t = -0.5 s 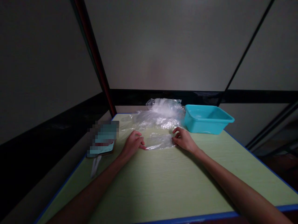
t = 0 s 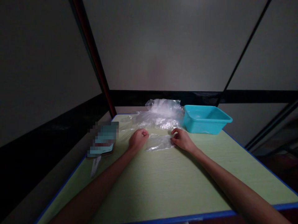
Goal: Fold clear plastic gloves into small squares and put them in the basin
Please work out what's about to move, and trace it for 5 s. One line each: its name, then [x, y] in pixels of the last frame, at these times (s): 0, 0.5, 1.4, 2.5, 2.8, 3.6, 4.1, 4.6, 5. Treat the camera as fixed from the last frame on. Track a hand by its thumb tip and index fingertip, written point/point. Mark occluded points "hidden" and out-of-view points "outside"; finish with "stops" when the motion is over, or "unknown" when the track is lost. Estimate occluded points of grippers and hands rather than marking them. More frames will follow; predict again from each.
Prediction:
left hand: [147, 136]/[147, 136] [151, 133]/[150, 136] [151, 132]/[149, 136] [150, 134]/[148, 140] [150, 136]/[147, 140] [150, 137]/[148, 140] [148, 136]/[145, 141] [173, 147]/[168, 135] [171, 150]/[163, 137]
right hand: [173, 140]/[171, 136] [172, 139]/[170, 137] [173, 140]/[171, 136] [173, 139]/[172, 135] [174, 140]/[172, 135] [168, 144]/[165, 135] unknown

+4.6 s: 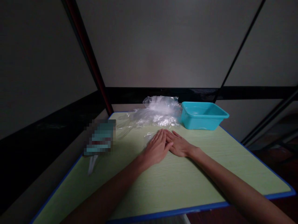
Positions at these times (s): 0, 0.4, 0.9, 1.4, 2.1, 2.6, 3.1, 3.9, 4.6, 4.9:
left hand: [171, 143]/[166, 132] [169, 146]/[161, 134] [156, 147]/[150, 134] [152, 151]/[153, 134] [142, 139]/[145, 128] [161, 172]/[170, 151] [161, 172]/[169, 151] [163, 171]/[170, 150] [159, 174]/[167, 151] [156, 177]/[166, 154]
right hand: [165, 145]/[161, 133] [165, 145]/[161, 134] [165, 144]/[161, 133] [175, 135]/[167, 125] [175, 145]/[168, 136] [182, 149]/[172, 151] [181, 150]/[172, 153] stops

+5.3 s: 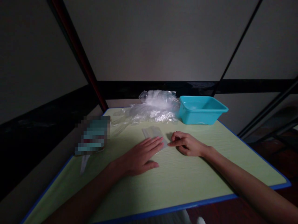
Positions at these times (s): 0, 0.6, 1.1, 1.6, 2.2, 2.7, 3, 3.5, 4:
left hand: [159, 165]/[165, 144] [147, 140]/[147, 130] [146, 138]/[148, 130] [153, 147]/[156, 147] [153, 148]/[156, 148] [151, 143]/[154, 142] [147, 140]/[150, 134] [150, 139]/[143, 126] [150, 138]/[144, 127]
right hand: [179, 146]/[167, 148] [179, 146]/[167, 147] [174, 147]/[169, 145] [170, 145]/[172, 146] [170, 146]/[171, 147] [170, 146]/[167, 146] [167, 133]/[166, 135] [162, 127]/[161, 126] [160, 130]/[162, 124]

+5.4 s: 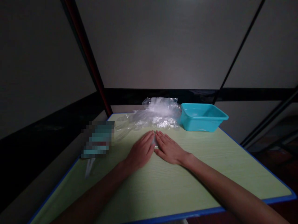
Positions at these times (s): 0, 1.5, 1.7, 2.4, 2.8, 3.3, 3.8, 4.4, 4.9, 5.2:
left hand: [153, 145]/[156, 136] [156, 154]/[153, 137] [159, 156]/[157, 138] [160, 158]/[158, 140] [159, 160]/[158, 141] [155, 161]/[160, 145] [154, 162]/[159, 144] [150, 154]/[155, 138] stops

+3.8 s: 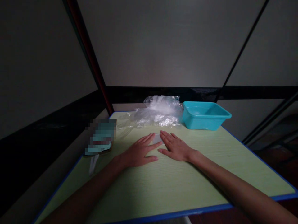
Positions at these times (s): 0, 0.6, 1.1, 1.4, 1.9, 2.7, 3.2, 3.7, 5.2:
folded clear plastic glove: [158, 139] [160, 139] [160, 139] [160, 139] [159, 139] [160, 139] [161, 139] [165, 135] [159, 148]
left hand: [157, 160]/[161, 143] [152, 152]/[157, 136] [153, 152]/[156, 136] [153, 152]/[157, 137] [153, 145]/[155, 137] [155, 141]/[152, 135] [156, 140]/[153, 135] [152, 137]/[150, 135] [156, 140]/[161, 139]
right hand: [159, 152]/[160, 135] [169, 145]/[167, 145] [168, 142]/[168, 143] [168, 143]/[167, 144] [169, 140]/[168, 141] [165, 137]/[167, 132] [164, 140]/[168, 134] [167, 134]/[172, 130] [165, 140]/[156, 136]

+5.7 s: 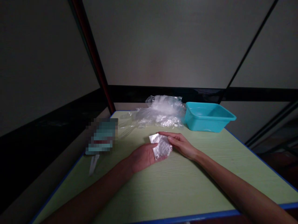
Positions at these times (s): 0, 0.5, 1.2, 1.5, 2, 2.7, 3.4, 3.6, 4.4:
folded clear plastic glove: [161, 146] [163, 142] [166, 138] [163, 144] [162, 145] [163, 143] [174, 128] [189, 116] [217, 104]
left hand: [160, 144]/[166, 141] [162, 147]/[170, 146] [159, 140]/[161, 146] [155, 136]/[157, 139] [155, 137]/[156, 141] [152, 136]/[154, 139] [164, 133]/[164, 135] [179, 125]/[179, 124] [192, 113]/[189, 115]
right hand: [167, 139]/[159, 134] [166, 142]/[162, 130] [168, 140]/[165, 126] [165, 146]/[160, 132] [164, 146]/[159, 134] [166, 143]/[161, 132] [177, 128]/[173, 118] [193, 115]/[189, 106] [221, 100]/[218, 94]

